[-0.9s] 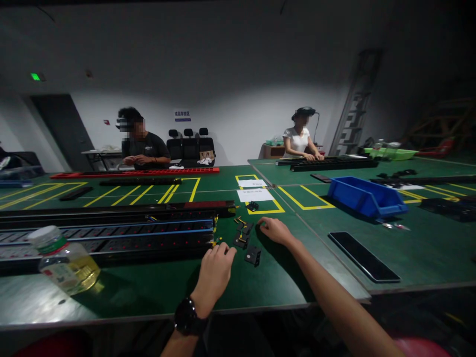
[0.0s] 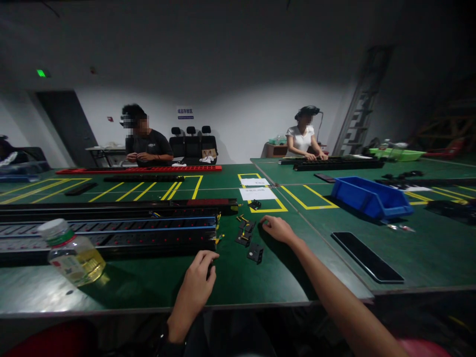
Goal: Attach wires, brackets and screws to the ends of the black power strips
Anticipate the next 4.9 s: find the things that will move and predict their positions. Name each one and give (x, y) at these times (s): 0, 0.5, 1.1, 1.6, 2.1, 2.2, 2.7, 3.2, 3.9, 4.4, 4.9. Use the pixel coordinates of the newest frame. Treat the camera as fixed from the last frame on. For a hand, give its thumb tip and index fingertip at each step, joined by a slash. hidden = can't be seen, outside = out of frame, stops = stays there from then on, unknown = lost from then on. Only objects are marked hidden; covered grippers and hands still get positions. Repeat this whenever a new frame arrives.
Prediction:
small brass screw: (217, 260) (218, 260) (218, 260) (217, 264) (218, 270) (218, 271) (221, 273) stops
left hand: (210, 266)/(220, 258) (210, 267)/(221, 258) (209, 264)/(220, 257) (213, 265)/(220, 265) (213, 262)/(216, 269) (213, 262)/(216, 269) (215, 265)/(216, 274) stops

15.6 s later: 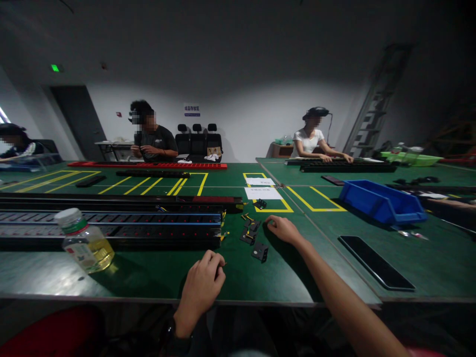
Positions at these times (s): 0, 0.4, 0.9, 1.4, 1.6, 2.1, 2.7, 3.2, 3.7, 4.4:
small brass screw: (224, 266) (225, 266) (222, 264) (223, 263) (222, 263) (222, 262) (222, 264) (223, 234) hidden hidden
left hand: (216, 269)/(223, 268) (216, 268)/(222, 267) (216, 267)/(222, 264) (219, 266)/(222, 264) (218, 265)/(222, 263) (219, 266)/(222, 264) (220, 267)/(225, 264) (221, 237)/(221, 241) (220, 228)/(221, 229) (219, 228)/(219, 231)
right hand: (270, 226)/(266, 224) (270, 226)/(265, 224) (270, 226)/(266, 224) (270, 226)/(266, 224) (270, 226)/(265, 224) (271, 226)/(265, 224) (270, 226)/(266, 224) (271, 225)/(265, 223) (262, 218)/(259, 215) (231, 234)/(228, 234)

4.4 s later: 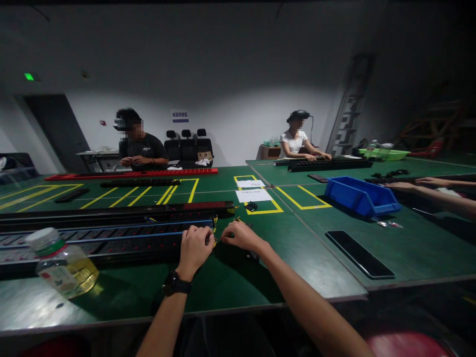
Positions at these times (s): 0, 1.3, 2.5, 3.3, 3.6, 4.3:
right hand: (224, 240)/(221, 241) (226, 242)/(220, 242) (227, 242)/(219, 243) (255, 208)/(252, 210) (264, 207)/(260, 208) (258, 211)/(254, 212)

